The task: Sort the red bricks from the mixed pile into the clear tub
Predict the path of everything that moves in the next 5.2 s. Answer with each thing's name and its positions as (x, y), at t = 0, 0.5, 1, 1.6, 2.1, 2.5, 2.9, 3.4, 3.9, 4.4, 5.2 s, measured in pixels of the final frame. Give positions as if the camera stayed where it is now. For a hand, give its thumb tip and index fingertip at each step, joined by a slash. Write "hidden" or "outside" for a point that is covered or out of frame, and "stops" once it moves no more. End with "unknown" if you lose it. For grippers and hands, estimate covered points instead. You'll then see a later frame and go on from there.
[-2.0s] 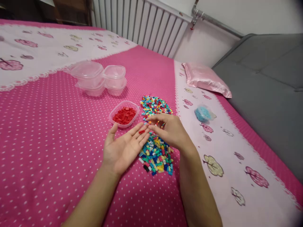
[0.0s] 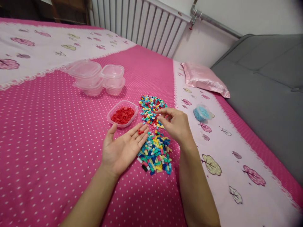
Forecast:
right hand: (159, 117)/(155, 113) (163, 124)/(158, 121) (171, 124)/(167, 122) (165, 124)/(162, 124) (166, 127)/(161, 124) (164, 120)/(161, 119) (154, 121)/(151, 119) (151, 123)/(146, 121) (159, 126)/(155, 124) (158, 127)/(156, 126) (162, 122)/(160, 121)

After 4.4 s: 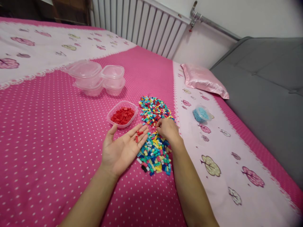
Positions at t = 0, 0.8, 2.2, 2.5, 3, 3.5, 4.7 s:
right hand: (158, 128)/(156, 127) (162, 122)/(160, 121) (161, 125)/(154, 122) (163, 126)/(159, 127) (157, 125)/(154, 123) (156, 123)/(154, 123) (164, 123)/(159, 121)

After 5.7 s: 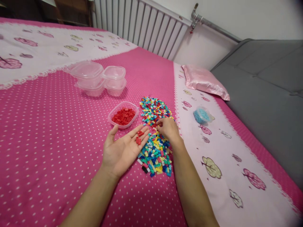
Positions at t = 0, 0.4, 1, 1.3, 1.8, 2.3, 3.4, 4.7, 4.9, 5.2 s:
right hand: (158, 127)/(156, 124) (156, 128)/(156, 125) (155, 124)/(154, 122) (151, 128)/(147, 124) (153, 125)/(149, 121) (156, 125)/(155, 124) (159, 123)/(157, 123) (157, 123)/(153, 121) (161, 123)/(158, 121) (150, 127)/(152, 128)

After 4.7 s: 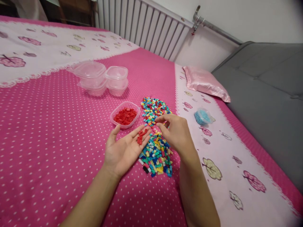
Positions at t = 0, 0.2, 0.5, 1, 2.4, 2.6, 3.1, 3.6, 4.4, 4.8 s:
right hand: (159, 123)/(155, 121) (162, 123)/(159, 122) (151, 127)/(153, 128) (156, 124)/(156, 125) (162, 120)/(157, 119) (166, 120)/(160, 120) (163, 125)/(156, 127) (157, 125)/(156, 125) (153, 126)/(150, 126) (152, 127)/(149, 126)

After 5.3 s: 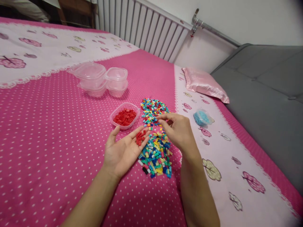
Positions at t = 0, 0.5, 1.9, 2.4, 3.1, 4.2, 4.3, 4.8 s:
right hand: (161, 120)/(156, 118) (167, 123)/(162, 119) (156, 123)/(153, 122) (146, 130)/(143, 130) (169, 119)/(166, 116) (163, 125)/(161, 123) (161, 124)/(160, 122) (154, 126)/(150, 124)

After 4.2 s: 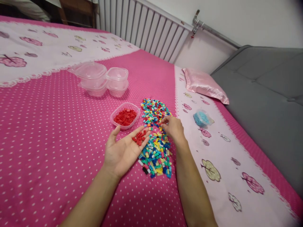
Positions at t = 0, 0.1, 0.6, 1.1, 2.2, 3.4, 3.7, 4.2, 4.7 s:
right hand: (163, 125)/(161, 123) (161, 124)/(160, 122) (154, 127)/(151, 124) (147, 130)/(142, 125) (173, 129)/(167, 126) (171, 129)/(168, 127) (171, 129)/(167, 126) (168, 125)/(167, 124) (163, 123)/(162, 122)

